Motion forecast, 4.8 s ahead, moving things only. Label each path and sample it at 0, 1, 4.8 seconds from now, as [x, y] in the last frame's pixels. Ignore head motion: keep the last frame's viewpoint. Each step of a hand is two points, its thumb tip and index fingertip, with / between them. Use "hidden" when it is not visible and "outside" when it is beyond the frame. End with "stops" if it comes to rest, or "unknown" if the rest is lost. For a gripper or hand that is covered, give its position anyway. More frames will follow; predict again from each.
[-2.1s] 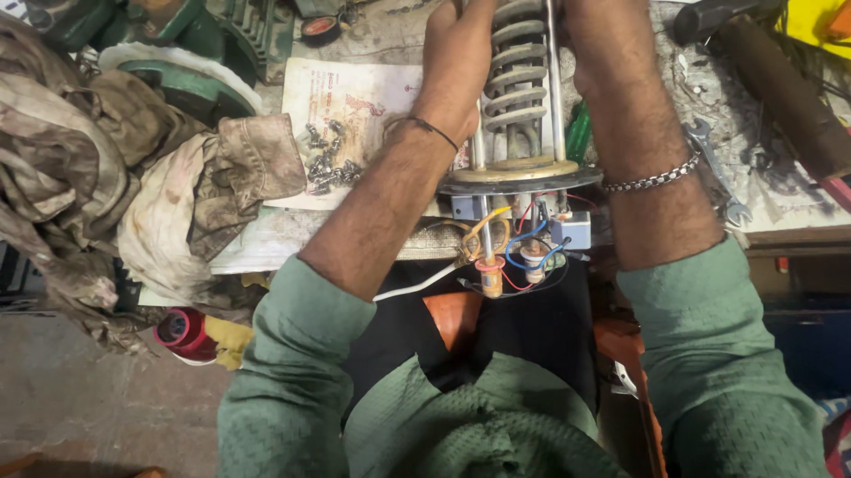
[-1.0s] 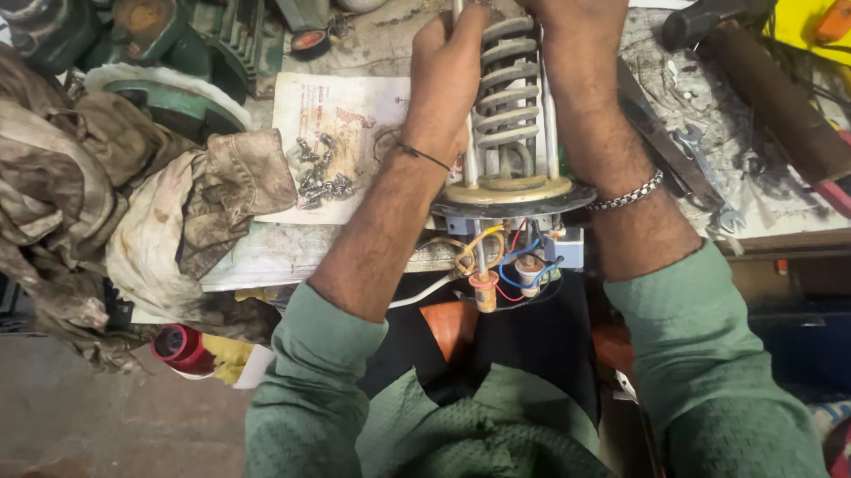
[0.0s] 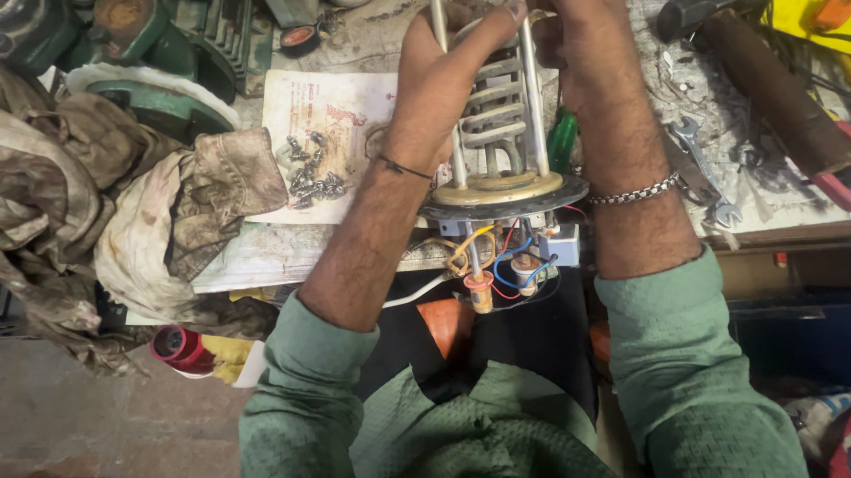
coiled heating element assembly with flange and wires: [503, 190] [511, 192] [515, 135]
left hand: [508, 16]/[502, 22] [517, 19]/[487, 31] [513, 119]/[485, 124]

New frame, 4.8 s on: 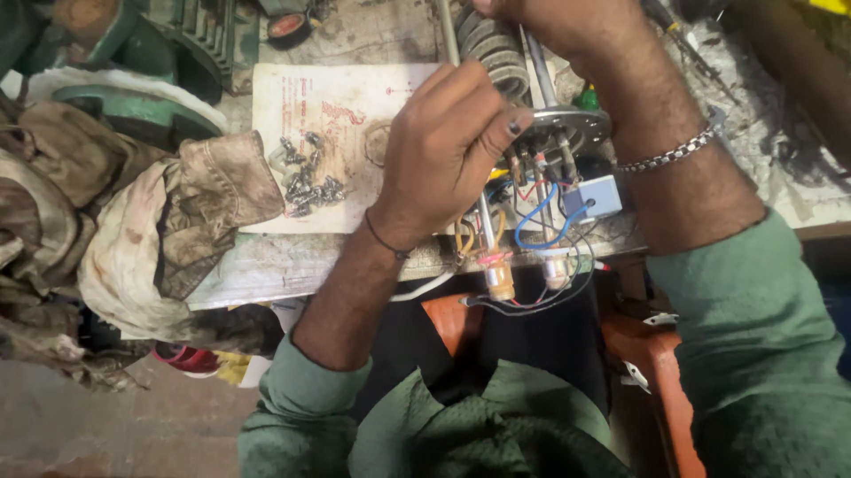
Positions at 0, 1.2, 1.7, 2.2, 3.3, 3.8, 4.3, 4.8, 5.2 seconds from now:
coiled heating element assembly with flange and wires: [529, 133] [525, 136] [524, 132] [523, 126] [534, 122] [500, 93] [512, 104] stops
pliers with red and yellow handles: hidden hidden hidden hidden hidden hidden [816, 87] [688, 160] [660, 162]
left hand: [528, 116]/[497, 121] [522, 128]/[506, 128] [524, 119]/[502, 119] [522, 119]/[500, 110] [550, 101]/outside [494, 44]/[483, 71] [518, 88]/[508, 71] [519, 146]/[524, 73] [514, 130]/[527, 68]

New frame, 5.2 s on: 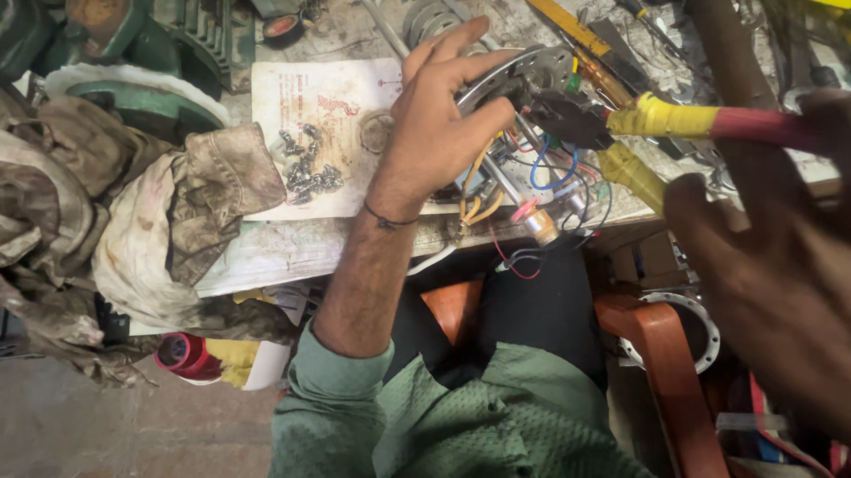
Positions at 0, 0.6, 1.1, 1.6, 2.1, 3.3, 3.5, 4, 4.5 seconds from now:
coiled heating element assembly with flange and wires: [499, 93] [503, 98] [507, 103] [510, 114] [511, 123] [518, 149] stops
pliers with red and yellow handles: [638, 135] [660, 207] [627, 217] [605, 232] [587, 228] [576, 242] stops
left hand: [501, 115]/[511, 55] [500, 132]/[523, 61] [506, 139]/[538, 72] [510, 152]/[543, 88] [495, 157]/[544, 97] [491, 186]/[555, 129] [495, 184]/[562, 126] stops
right hand: [728, 246]/[697, 186] [735, 309]/[706, 260] [704, 317]/[665, 260] [667, 321]/[626, 267] [643, 310]/[601, 256] [635, 338]/[592, 288] [633, 335]/[592, 289] [618, 330]/[577, 295] [636, 341]/[564, 305]

